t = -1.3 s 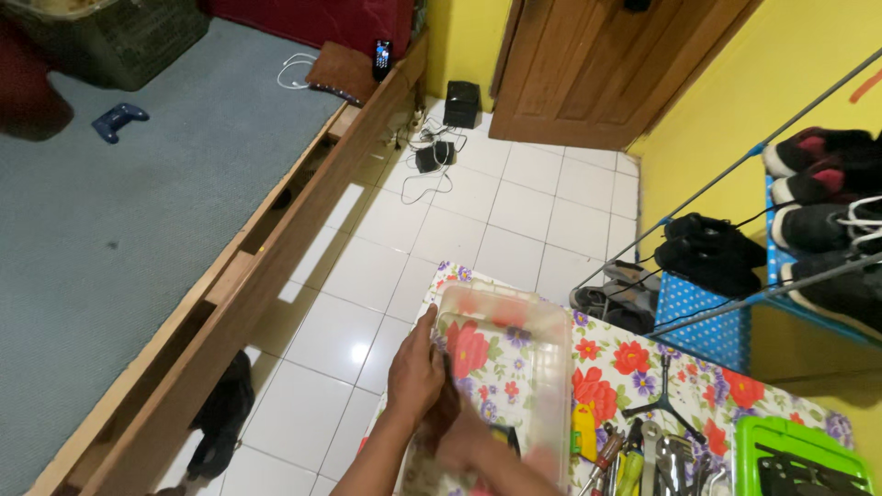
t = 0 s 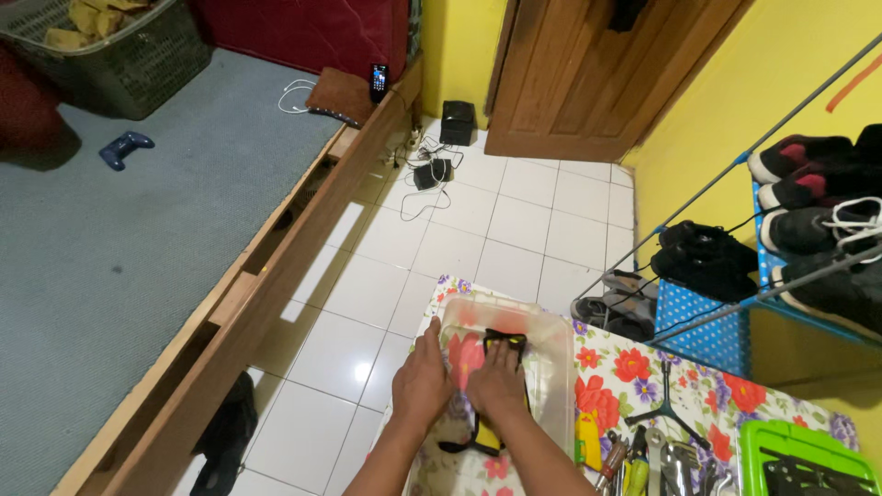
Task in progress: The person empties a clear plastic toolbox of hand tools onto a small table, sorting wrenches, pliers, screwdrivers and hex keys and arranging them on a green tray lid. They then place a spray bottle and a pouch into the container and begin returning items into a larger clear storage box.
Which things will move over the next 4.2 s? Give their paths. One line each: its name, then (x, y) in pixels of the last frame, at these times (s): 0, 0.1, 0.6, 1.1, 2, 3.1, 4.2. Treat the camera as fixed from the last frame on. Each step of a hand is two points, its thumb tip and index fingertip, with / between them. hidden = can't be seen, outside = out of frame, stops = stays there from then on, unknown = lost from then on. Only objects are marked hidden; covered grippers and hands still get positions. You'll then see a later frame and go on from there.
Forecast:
yellow and black cleaning cloth: (493, 393) (498, 398) (508, 432) (487, 455) (480, 423) (510, 403) (500, 387)
left hand: (452, 364)/(432, 319) (451, 365)/(432, 318) (441, 357)/(431, 329) (439, 360)/(425, 332) (440, 358)/(426, 340) (443, 357)/(428, 333) (441, 355)/(430, 343)
right hand: (476, 368)/(498, 338) (492, 363)/(522, 351) (467, 447)/(505, 414) (436, 480)/(436, 447) (422, 455)/(444, 403) (481, 409)/(500, 372) (494, 367)/(504, 360)

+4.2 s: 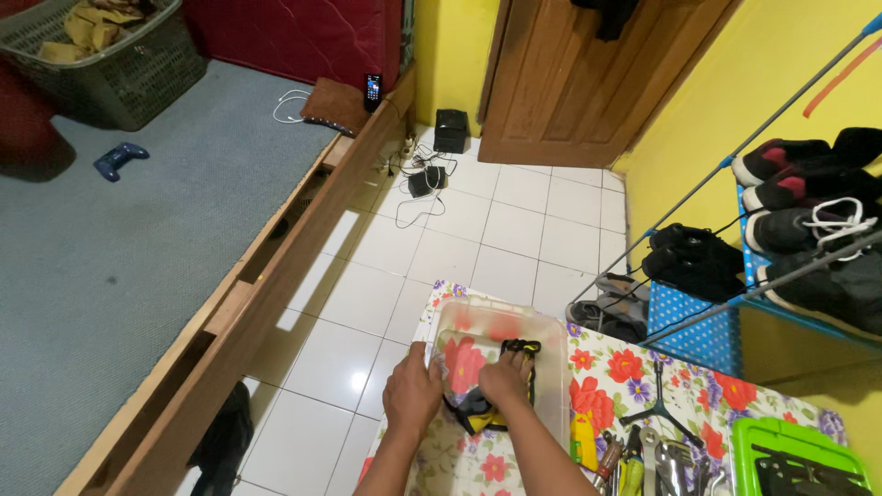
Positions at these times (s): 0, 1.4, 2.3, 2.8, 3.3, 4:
clear plastic storage box: (493, 411) (443, 359) (432, 364) (434, 348) (473, 299) (529, 298)
yellow and black cleaning cloth: (493, 393) (511, 392) (497, 399) (502, 404) (540, 314) (581, 310)
left hand: (435, 360)/(423, 349) (474, 319)/(476, 294) (342, 395)/(332, 354) (357, 405)/(348, 400) (374, 341)/(387, 347) (403, 323)/(411, 336)
right hand: (487, 373)/(497, 366) (524, 377)/(510, 348) (502, 400)/(489, 377) (508, 394)/(501, 378) (543, 317)/(551, 283) (552, 324)/(566, 314)

